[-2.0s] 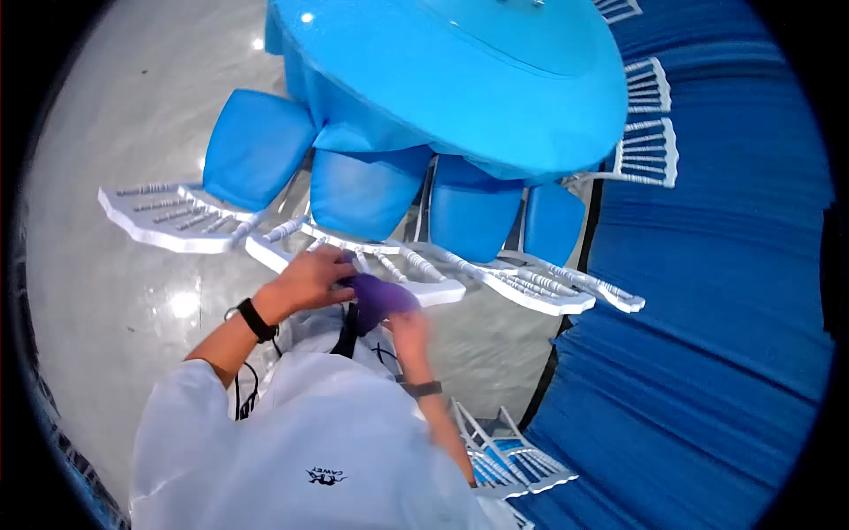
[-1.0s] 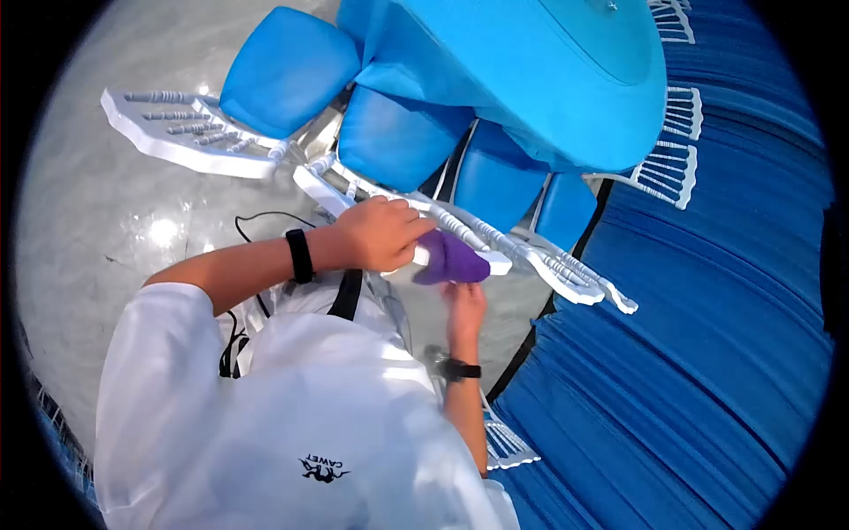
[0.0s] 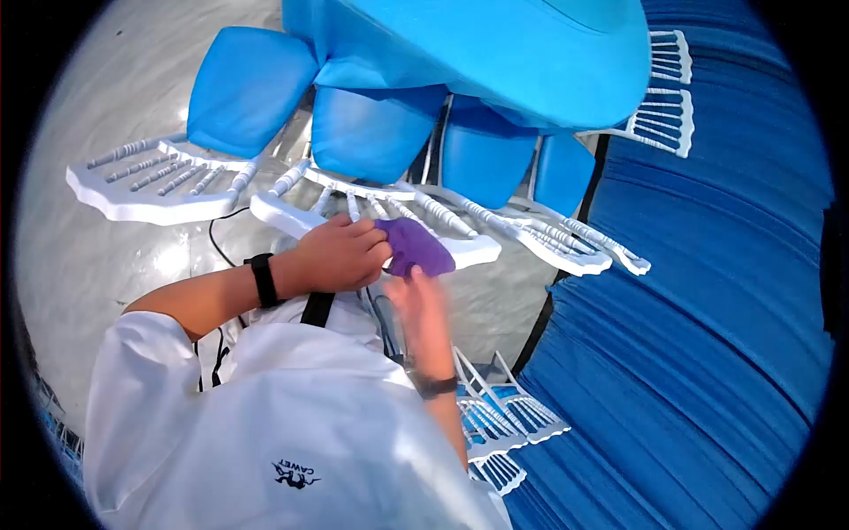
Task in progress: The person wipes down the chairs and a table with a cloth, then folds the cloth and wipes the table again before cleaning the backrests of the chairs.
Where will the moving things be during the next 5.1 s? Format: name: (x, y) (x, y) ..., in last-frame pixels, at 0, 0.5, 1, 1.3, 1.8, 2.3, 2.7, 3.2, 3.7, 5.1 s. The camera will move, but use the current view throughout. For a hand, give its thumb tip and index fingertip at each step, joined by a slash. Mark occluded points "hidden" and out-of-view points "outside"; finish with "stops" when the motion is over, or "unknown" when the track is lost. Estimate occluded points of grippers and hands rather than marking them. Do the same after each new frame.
purple cloth: (417, 249) (402, 246) (343, 225) (353, 217) (343, 221) (423, 236) (322, 216) (405, 241) (434, 241) (383, 248)
left hand: (374, 267)/(375, 256) (368, 268)/(373, 259) (314, 257)/(312, 229) (344, 268)/(334, 246) (330, 264)/(312, 237) (401, 286)/(394, 260) (291, 248)/(292, 221) (364, 271)/(367, 247) (407, 283)/(412, 250) (349, 264)/(344, 232)
right hand: (428, 269)/(422, 263) (407, 268)/(399, 264) (360, 247)/(377, 225) (375, 244)/(386, 232) (368, 237)/(387, 219) (425, 255)/(434, 240) (326, 254)/(345, 225) (405, 253)/(419, 246) (442, 255)/(451, 247) (418, 277)/(405, 253)

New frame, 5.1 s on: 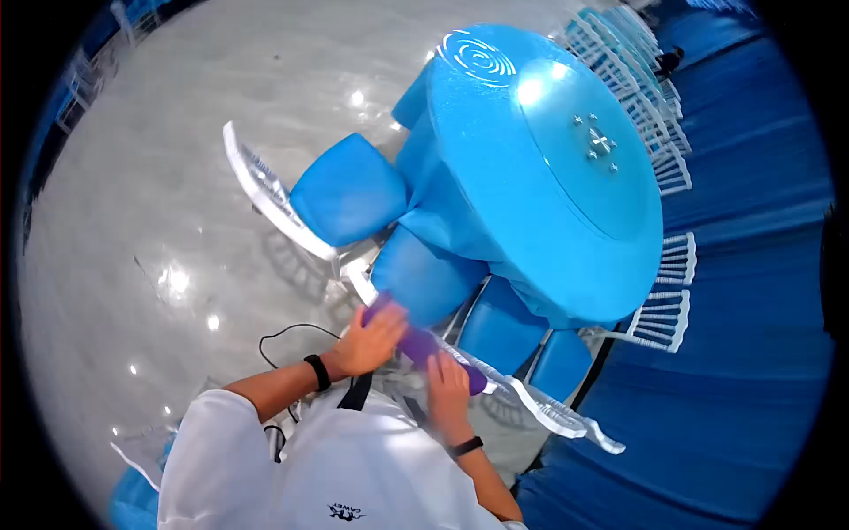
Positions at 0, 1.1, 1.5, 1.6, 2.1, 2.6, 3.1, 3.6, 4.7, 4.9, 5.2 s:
purple cloth: (418, 344) (384, 314) (371, 310) (401, 340) (485, 386) (560, 414) (571, 426) (558, 422) (545, 413) (551, 415) (554, 424)
left hand: (388, 346)/(398, 320) (377, 335)/(374, 323) (376, 331)/(376, 319) (389, 357)/(387, 346) (466, 408)/(469, 403) (549, 398)/(549, 390) (547, 400)/(553, 399) (539, 410)/(541, 404) (529, 415)/(537, 398) (543, 421)/(543, 403) (558, 425)/(545, 411)
right hand: (431, 378)/(431, 354) (377, 330)/(394, 294) (381, 329)/(390, 293) (409, 356)/(417, 323) (500, 402)/(509, 385) (564, 435)/(576, 422) (568, 456)/(574, 449) (565, 433)/(573, 426) (551, 421)/(556, 419) (548, 428)/(557, 422) (548, 446)/(552, 440)

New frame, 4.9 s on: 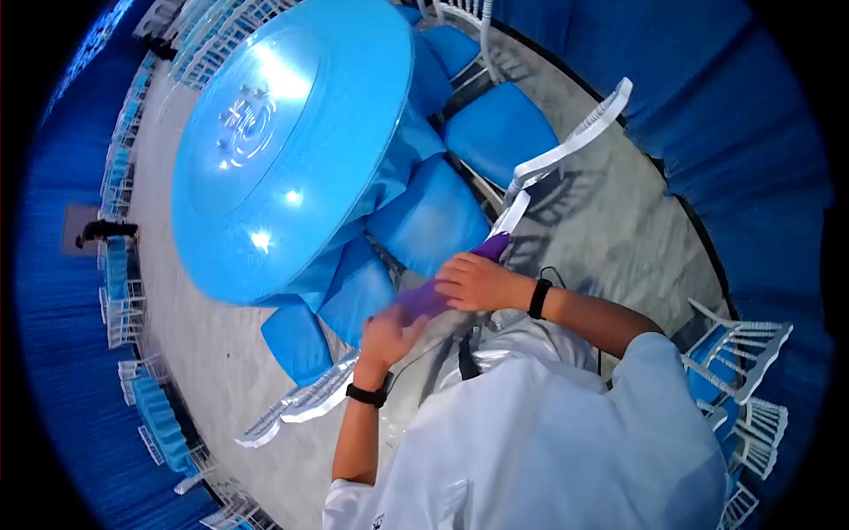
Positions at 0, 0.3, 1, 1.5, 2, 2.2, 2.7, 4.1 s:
purple cloth: (428, 297) (484, 258) (502, 221) (509, 204) (478, 261) (454, 290) (406, 316) (457, 290)
left hand: (425, 318)/(410, 302) (472, 266)/(458, 269) (494, 247)/(482, 245) (510, 241)/(490, 236) (468, 289)/(450, 276) (441, 308)/(427, 291) (400, 331)/(384, 313) (470, 321)/(469, 316)
right hand: (452, 302)/(444, 289) (506, 286)/(508, 269) (492, 233)/(510, 219) (502, 214)/(526, 202) (477, 262)/(487, 275) (460, 279)/(479, 289) (416, 314)/(417, 304) (442, 279)/(456, 269)

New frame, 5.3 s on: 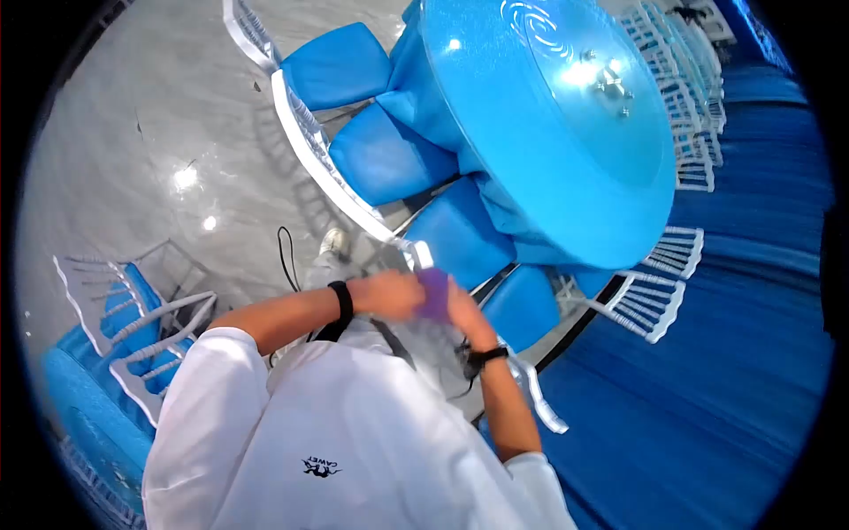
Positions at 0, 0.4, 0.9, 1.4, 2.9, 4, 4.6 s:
purple cloth: (432, 294) (430, 284) (513, 372) (510, 366) hidden (497, 387) (499, 383)
left hand: (407, 312)/(411, 302) (412, 321)/(414, 316) (472, 386)/(477, 384) (497, 399)/(499, 395) (490, 415)/(493, 410) (500, 427)/(496, 421) (500, 419)/(500, 417)
right hand: (447, 279)/(434, 288) (446, 283)/(442, 290) (497, 375)/(501, 367) (535, 392)/(540, 389) (519, 390)/(521, 385) (519, 399)/(521, 391) (527, 399)/(531, 392)

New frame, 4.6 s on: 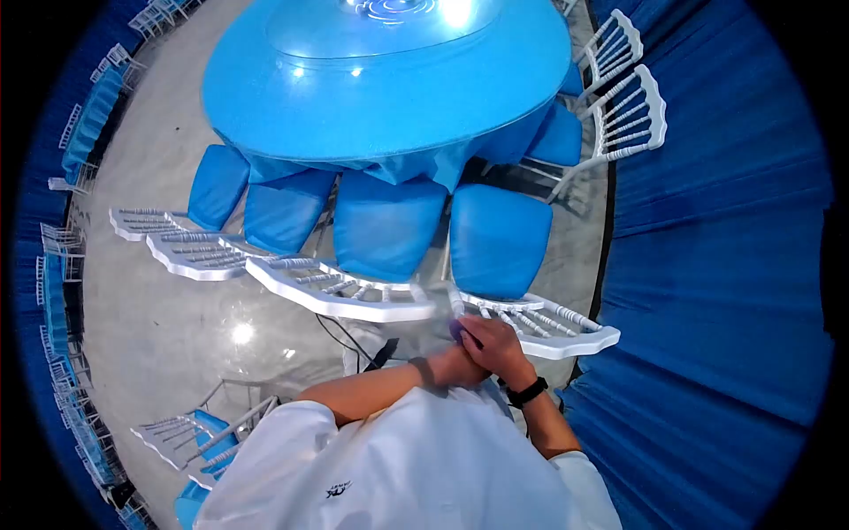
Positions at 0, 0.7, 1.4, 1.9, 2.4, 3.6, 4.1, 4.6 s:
purple cloth: (458, 330) (450, 323) (545, 349) (554, 344) (557, 333) (560, 344) (551, 354) (547, 359)
left hand: (485, 371)/(492, 368) (481, 362)/(488, 357) (518, 347)/(533, 330) (525, 338)/(544, 327) (526, 328)/(546, 318) (524, 348)/(544, 333) (518, 357)/(538, 340) (513, 355)/(529, 342)
right hand: (464, 334)/(462, 322) (457, 323)/(455, 310) (575, 331)/(576, 331) (580, 329)/(577, 330) (586, 317)/(581, 319) (584, 330)/(580, 329) (577, 340)/(575, 338) (580, 342)/(581, 349)

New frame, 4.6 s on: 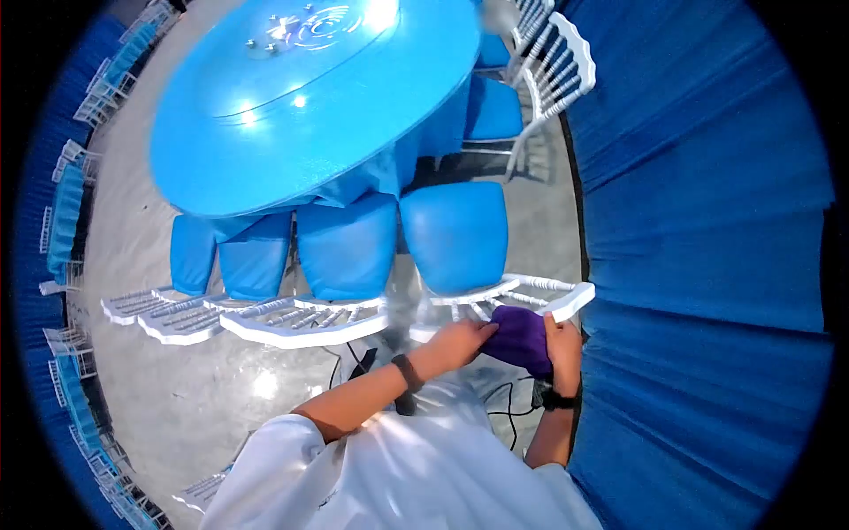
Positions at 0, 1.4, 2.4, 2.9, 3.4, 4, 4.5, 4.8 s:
purple cloth: (517, 339) (474, 325) (504, 331) (484, 336) (573, 308) (530, 326) (478, 343) (509, 328)
left hand: (477, 345)/(491, 328) (444, 332)/(454, 313) (476, 339)/(486, 319) (422, 354)/(430, 321) (537, 344)/(529, 312) (497, 342)/(503, 321) (447, 375)/(442, 341) (512, 350)/(514, 306)
right hand: (549, 314)/(556, 319) (498, 304)/(502, 306) (518, 317)/(522, 318) (464, 325)/(466, 318) (547, 313)/(552, 314) (545, 308)/(545, 306) (489, 326)/(494, 324) (506, 324)/(510, 320)

